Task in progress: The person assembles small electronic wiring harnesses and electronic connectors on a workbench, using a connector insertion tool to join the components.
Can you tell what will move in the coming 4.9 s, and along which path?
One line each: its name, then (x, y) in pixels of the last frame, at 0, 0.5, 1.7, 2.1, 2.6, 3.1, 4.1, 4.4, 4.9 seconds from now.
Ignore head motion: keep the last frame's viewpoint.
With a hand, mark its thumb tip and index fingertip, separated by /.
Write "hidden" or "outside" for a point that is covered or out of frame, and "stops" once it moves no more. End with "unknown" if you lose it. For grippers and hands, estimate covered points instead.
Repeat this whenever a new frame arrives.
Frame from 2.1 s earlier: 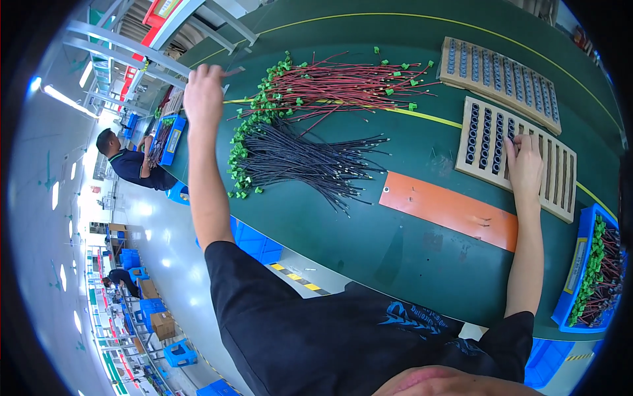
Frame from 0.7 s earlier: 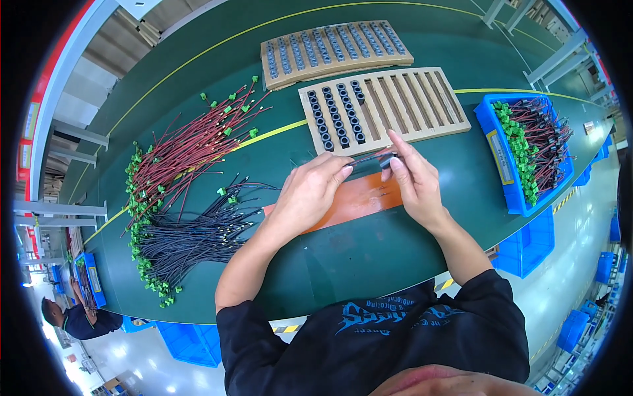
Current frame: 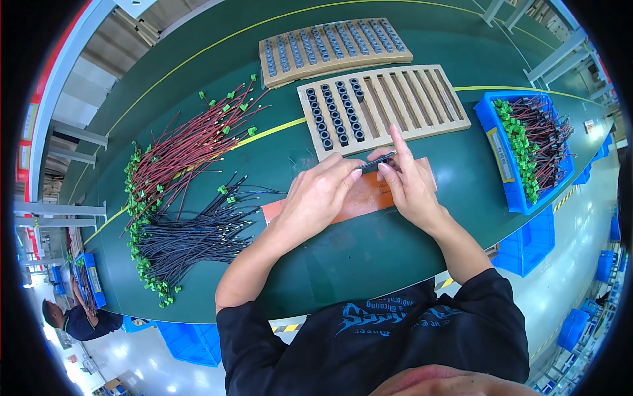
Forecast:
red and black wire pair with green connectors: (358, 169) (364, 160) (379, 149) (368, 167) (369, 183) (371, 181) (368, 179) (369, 179) (353, 170)
dark cylindrical ferrite core: (381, 163) (402, 143) (413, 136) (356, 171) (342, 194) (343, 192) (341, 193) (342, 194) (335, 195)
left hand: (358, 174)/(358, 167) (354, 173)/(355, 164) (323, 175)/(323, 170) (284, 210)/(281, 194) (281, 215)/(285, 199) (279, 213)/(283, 204) (280, 210)/(280, 201) (284, 215)/(286, 205) (300, 215)/(313, 199)
right hand: (382, 168)/(391, 123) (413, 140)/(397, 121) (431, 130)/(411, 129) (370, 159)/(347, 166) (350, 183)/(332, 189) (351, 182)/(333, 190) (349, 179)/(333, 191) (349, 180)/(334, 191) (330, 191)/(329, 200)

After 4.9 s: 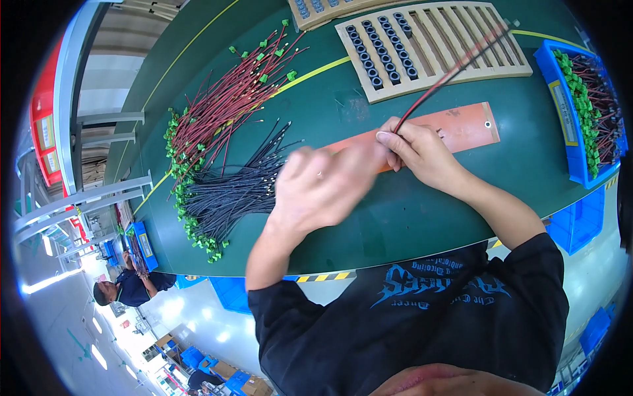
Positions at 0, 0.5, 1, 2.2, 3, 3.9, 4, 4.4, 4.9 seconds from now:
red and black wire pair with green connectors: (408, 114) (379, 120) (374, 115) (417, 108) (427, 127) (401, 130) (403, 131) (409, 141) (430, 136)
dark cylindrical ferrite core: (389, 142) (386, 133) (386, 129) (434, 105) (431, 121) (409, 131) (411, 131) (417, 139) (420, 142)
left hand: (349, 164)/(364, 145) (295, 120)/(295, 99) (295, 112)/(296, 89) (401, 114)/(400, 105) (416, 132)/(411, 133) (417, 139)/(400, 117) (417, 140)/(399, 115) (422, 140)/(419, 121) (431, 134)/(431, 131)
right hand: (383, 136)/(382, 146) (383, 129)/(386, 145) (384, 128)/(385, 143) (435, 106)/(424, 97) (434, 122)/(441, 113) (431, 118)/(433, 113) (436, 115)/(439, 111) (471, 97)/(469, 97) (457, 122)/(453, 116)

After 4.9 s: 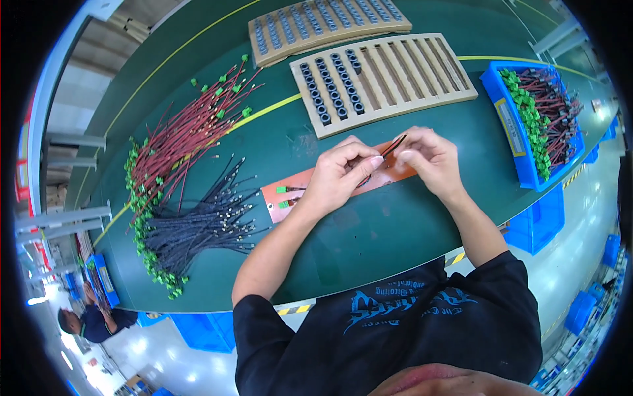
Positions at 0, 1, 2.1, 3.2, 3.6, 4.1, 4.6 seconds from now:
red and black wire pair with green connectors: (376, 163) (375, 164) (376, 168) (369, 173) (373, 173) (360, 172) (357, 174)
left hand: (377, 162)/(378, 159) (372, 164)/(372, 169) (362, 183)/(369, 169) (361, 182)/(361, 168) (367, 180)/(367, 166) (343, 151)/(335, 122) (350, 160)/(354, 142)
right hand: (402, 148)/(397, 142) (388, 148)/(379, 154) (402, 153)/(416, 160) (413, 148)/(425, 154) (413, 149)/(419, 150) (398, 164)/(408, 130) (380, 177)/(382, 167)

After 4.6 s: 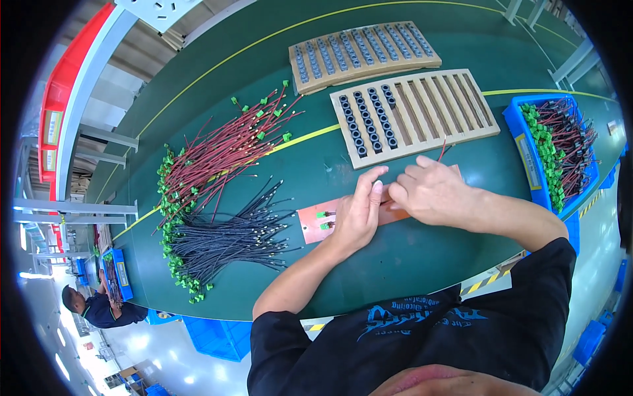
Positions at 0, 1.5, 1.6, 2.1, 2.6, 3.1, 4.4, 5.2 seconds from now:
red and black wire pair with green connectors: (384, 201) (393, 188) (391, 185) (392, 190) (394, 203) (394, 199) (390, 193) (391, 189)
left hand: (378, 188)/(383, 171) (387, 201)/(391, 185) (385, 197)/(390, 183) (386, 198)/(392, 186) (393, 211)/(399, 196) (392, 204)/(398, 197) (389, 200)/(395, 197) (390, 196)/(393, 185)
right hand: (404, 205)/(406, 196) (436, 165)/(418, 153) (435, 166)/(418, 152) (431, 165)/(415, 155) (433, 159)/(414, 163) (434, 159)/(418, 170) (433, 161)/(419, 162) (439, 156)/(422, 157)

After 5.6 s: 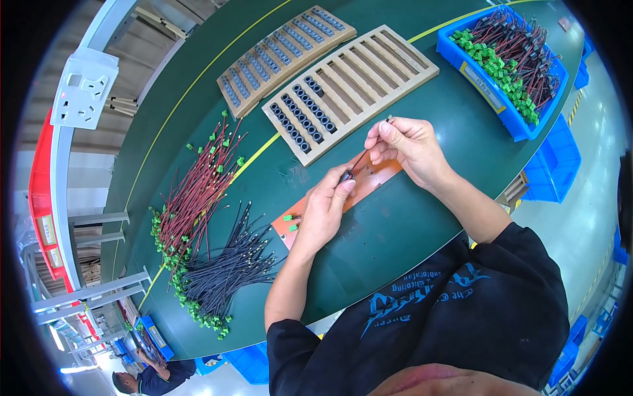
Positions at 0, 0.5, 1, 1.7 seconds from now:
red and black wire pair with green connectors: (351, 170) (356, 189) (556, 89) (544, 82)
dark cylindrical ferrite core: (346, 178) (353, 197) (563, 80) hidden
left hand: (350, 180)/(352, 170) (341, 204)/(346, 198) (376, 206)/(377, 196) (384, 206)/(386, 198)
right hand: (384, 122)/(368, 133) (376, 166)/(358, 161) (569, 72)/(558, 71) (557, 76)/(554, 67)

